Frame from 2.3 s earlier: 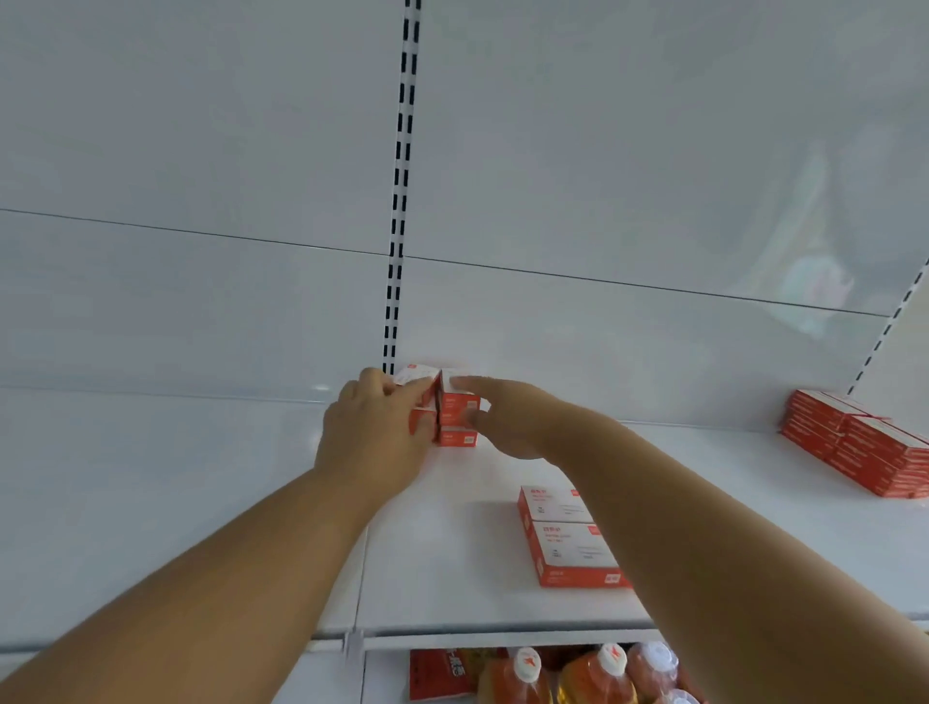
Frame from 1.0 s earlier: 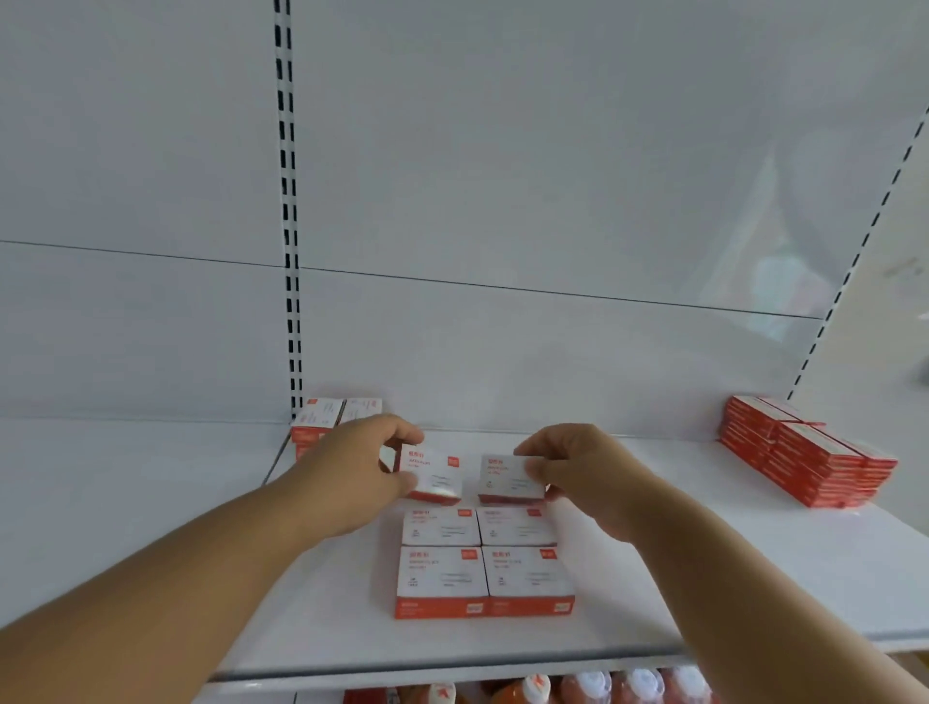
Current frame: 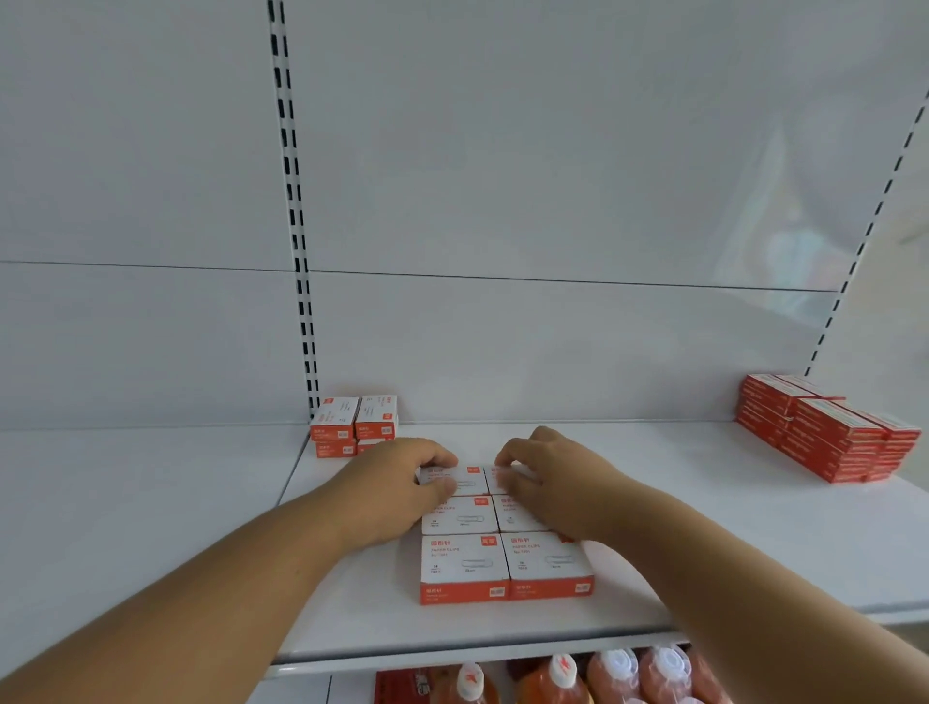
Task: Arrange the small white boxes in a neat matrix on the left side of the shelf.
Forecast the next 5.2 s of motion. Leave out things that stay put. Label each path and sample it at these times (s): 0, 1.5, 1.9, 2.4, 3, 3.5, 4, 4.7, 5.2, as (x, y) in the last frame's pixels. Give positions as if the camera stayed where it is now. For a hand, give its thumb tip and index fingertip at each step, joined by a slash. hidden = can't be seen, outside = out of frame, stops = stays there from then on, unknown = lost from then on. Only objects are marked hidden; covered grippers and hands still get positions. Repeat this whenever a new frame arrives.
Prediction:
small white paper clip box: (335, 415) (420, 414) (446, 449) stops
small white paper clip box: (377, 414) (515, 419) (502, 454) stops
small white paper clip box: (335, 447) (335, 447) (335, 447) (356, 423) (339, 409) (382, 403) (439, 414) (448, 433) (459, 429)
small white paper clip box: (372, 446) (372, 446) (372, 446) (372, 446) (375, 426) (471, 378) (512, 388) (485, 430) (494, 429)
left hand: (458, 476)/(461, 452) (405, 402)/(401, 396) (429, 430)/(434, 439) (365, 421)/(369, 407) (352, 432)/(339, 385) (372, 411)/(377, 387) (422, 409)/(429, 394) (428, 413)/(440, 421) (454, 389)/(464, 394)
right hand: (496, 466)/(494, 466) (534, 406)/(524, 410) (520, 443)/(508, 446) (470, 421)/(471, 415) (376, 452)/(384, 419) (474, 382)/(478, 358) (514, 384)/(524, 370) (490, 418)/(476, 422) (500, 398)/(484, 405)

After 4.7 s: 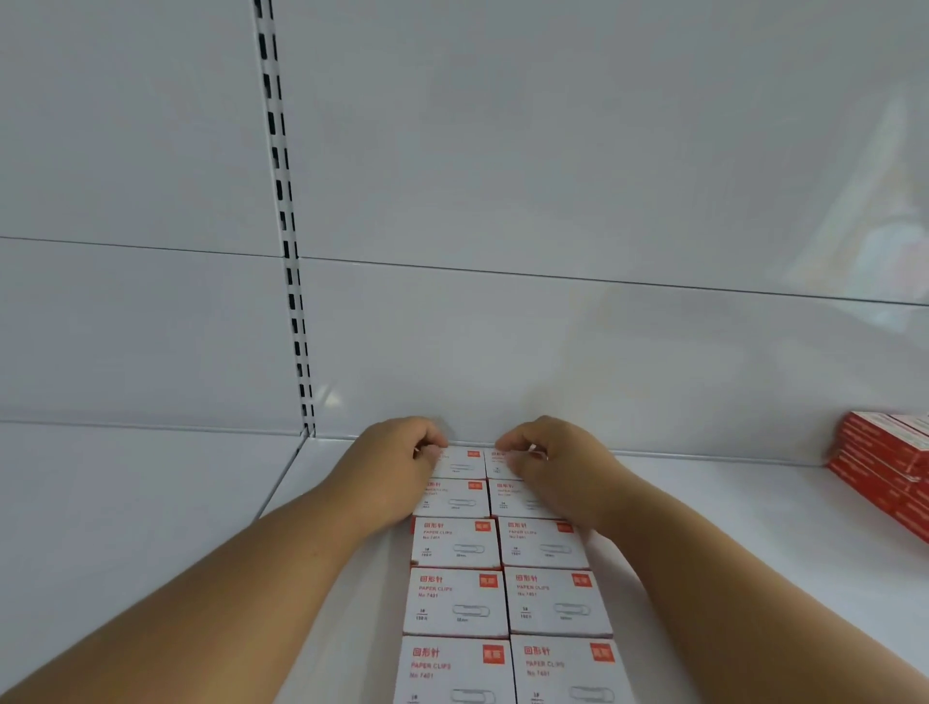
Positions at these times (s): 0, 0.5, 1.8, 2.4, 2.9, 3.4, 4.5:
left hand: (436, 437)/(450, 446) (468, 413)/(481, 418) (493, 575)/(499, 484) outside/(487, 535) outside/(474, 619) (457, 679)/(448, 625) (430, 563)/(393, 631)
right hand: (511, 448)/(494, 450) (525, 426)/(505, 433) (522, 570)/(506, 494) outside/(518, 538) outside/(572, 610) (602, 693)/(593, 618) (572, 571)/(614, 641)

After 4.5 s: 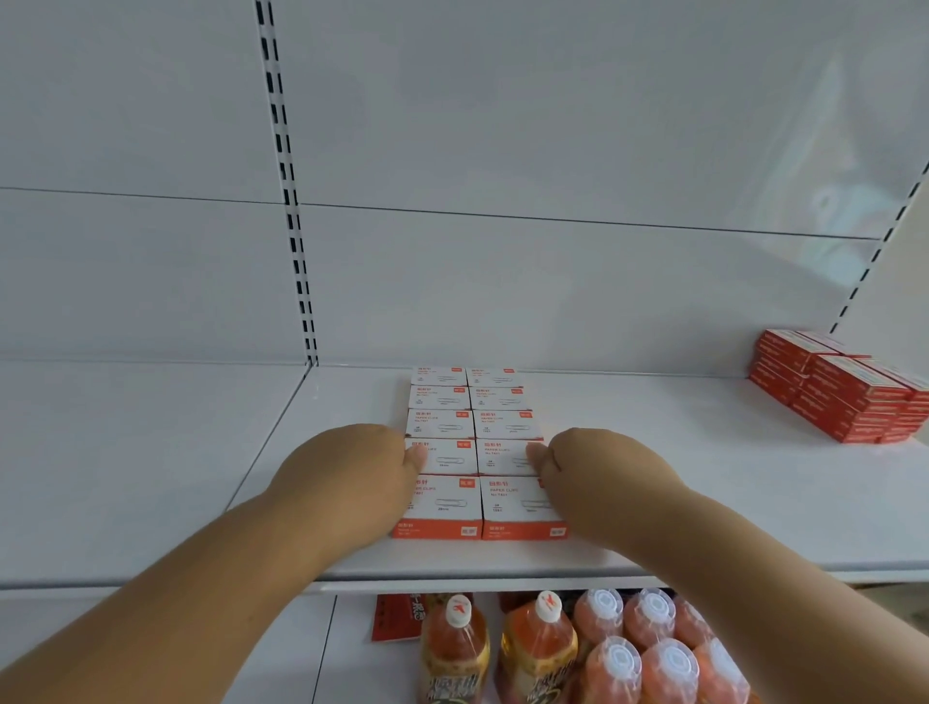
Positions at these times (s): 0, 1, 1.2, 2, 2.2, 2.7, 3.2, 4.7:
left hand: (423, 435)/(396, 482) (423, 411)/(394, 454) (423, 412)/(395, 452) (456, 529)/(454, 458) (464, 523)/(445, 430) (438, 507)/(383, 518) (418, 417)/(385, 466) (423, 448)/(393, 490)
right hand: (532, 438)/(562, 483) (526, 415)/(540, 439) (533, 424)/(533, 432) (499, 532)/(514, 414) (496, 535)/(518, 411) (517, 529)/(538, 430) (537, 442)/(541, 419) (527, 434)/(565, 484)

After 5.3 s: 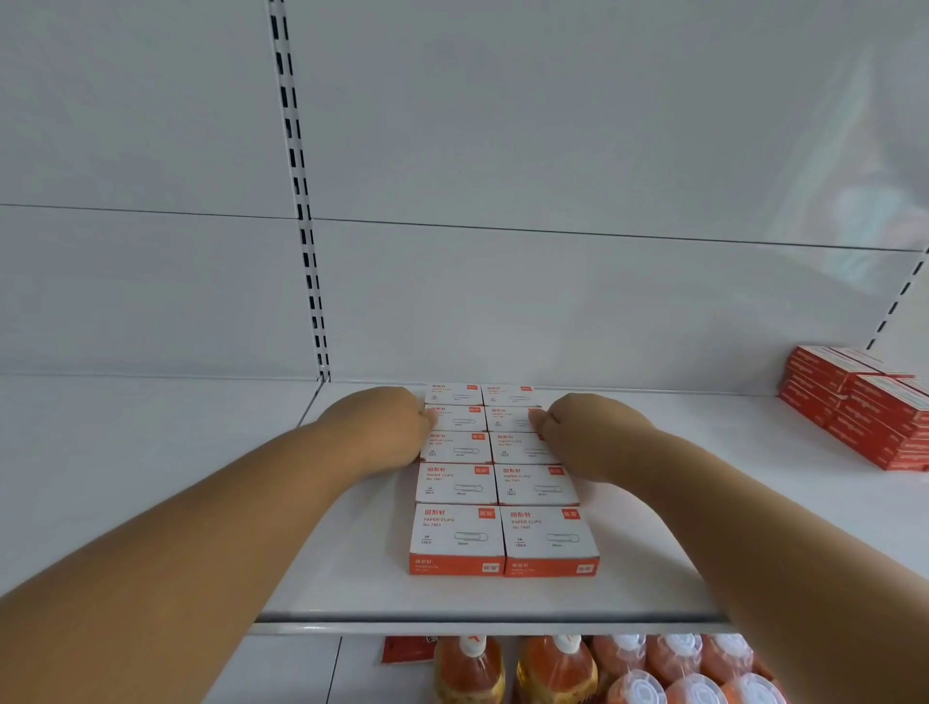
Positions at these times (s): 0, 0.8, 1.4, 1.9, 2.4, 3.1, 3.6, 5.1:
left hand: (434, 406)/(416, 438) (432, 385)/(417, 414) (471, 383)/(478, 373) (470, 383)/(481, 382) (449, 392)/(468, 385) (465, 601)/(445, 498) (460, 568)/(442, 490) (512, 561)/(498, 431)
right hand: (534, 406)/(558, 446) (528, 386)/(548, 419) (497, 389)/(494, 374) (495, 394)/(495, 390) (513, 423)/(502, 403) (530, 559)/(542, 479) (528, 556)/(552, 488) (513, 576)/(561, 420)

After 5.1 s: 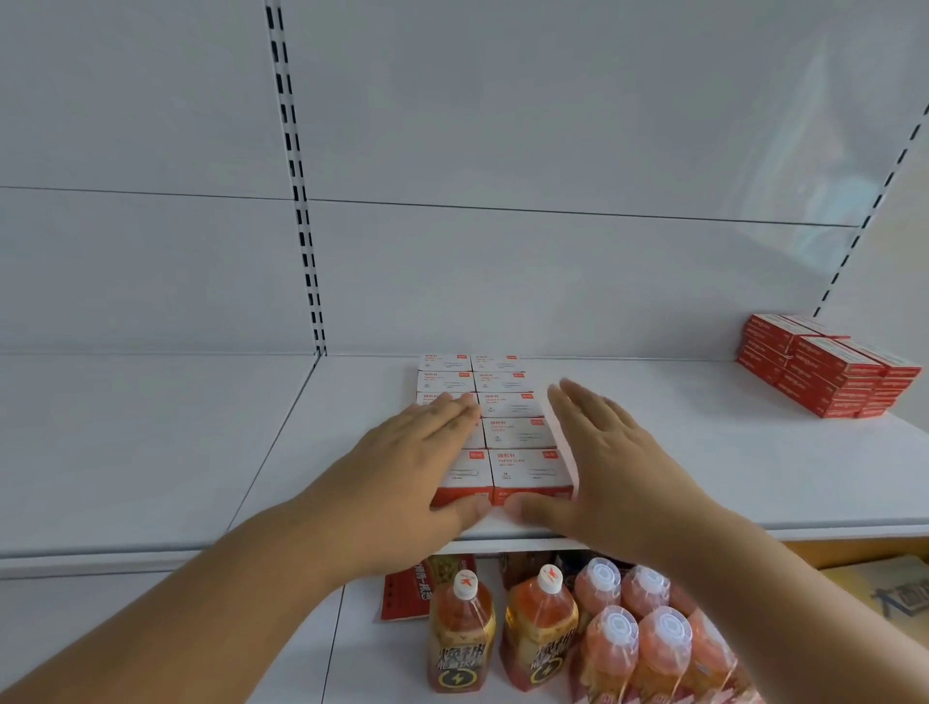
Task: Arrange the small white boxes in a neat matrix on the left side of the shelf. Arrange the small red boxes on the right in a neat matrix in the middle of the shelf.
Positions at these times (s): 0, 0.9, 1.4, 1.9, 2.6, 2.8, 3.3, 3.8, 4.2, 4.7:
small red staple box: hidden hidden hidden (857, 347) (901, 350) (879, 355) (888, 321) (760, 404) (732, 451) (692, 468)
small red staple box: hidden hidden hidden (900, 348) (914, 352) outside outside (909, 418) (836, 464) (789, 475)
left hand: (499, 490)/(485, 384) (457, 372)/(453, 334) (464, 380)/(460, 351) (590, 351)/(595, 339) (866, 339)/(833, 370) (841, 349)/(817, 378) (859, 327)/(849, 286) (755, 435)/(761, 380) (741, 491)/(740, 432) (729, 483)/(698, 444)
right hand: (500, 498)/(541, 374) (489, 370)/(498, 351) (484, 378)/(492, 370) (649, 317)/(653, 295) (874, 344)/(882, 358) (879, 348)/(913, 377) outside/(927, 308) (859, 426)/(847, 392) (816, 496)/(796, 452) (793, 483)/(757, 443)

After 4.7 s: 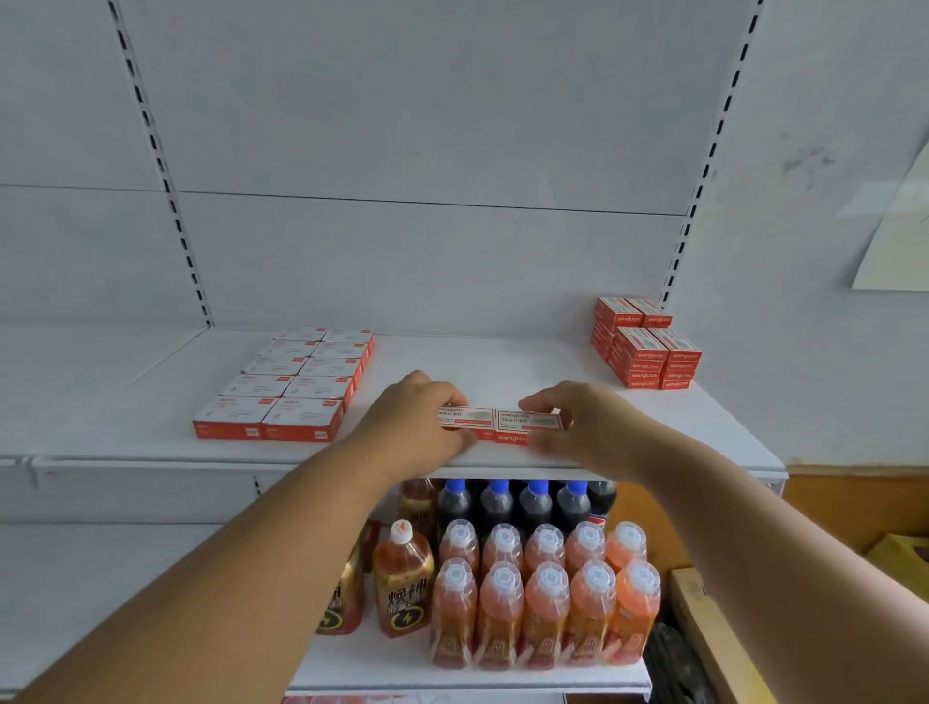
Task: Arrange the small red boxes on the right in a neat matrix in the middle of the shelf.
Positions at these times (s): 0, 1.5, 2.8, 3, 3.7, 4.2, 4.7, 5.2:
small red staple box: (642, 341) (642, 341) (596, 291) (514, 342) (465, 332) (459, 380) (480, 392) (482, 395)
small red staple box: (675, 343) (675, 343) (665, 295) (597, 337) (543, 349) (529, 391) stops
left hand: (480, 431)/(472, 401) (499, 428)/(472, 386) (565, 297)/(575, 284) (488, 328)/(503, 326) (450, 321)/(454, 329) (451, 368)/(461, 353) (498, 430)/(495, 378) (497, 430)/(498, 386)
right hand: (531, 431)/(521, 400) (536, 420)/(533, 387) (653, 308)/(652, 292) (594, 341)/(596, 327) (554, 353)/(555, 345) (558, 376)/(535, 376) (520, 439)/(513, 390) (513, 439)/(513, 391)

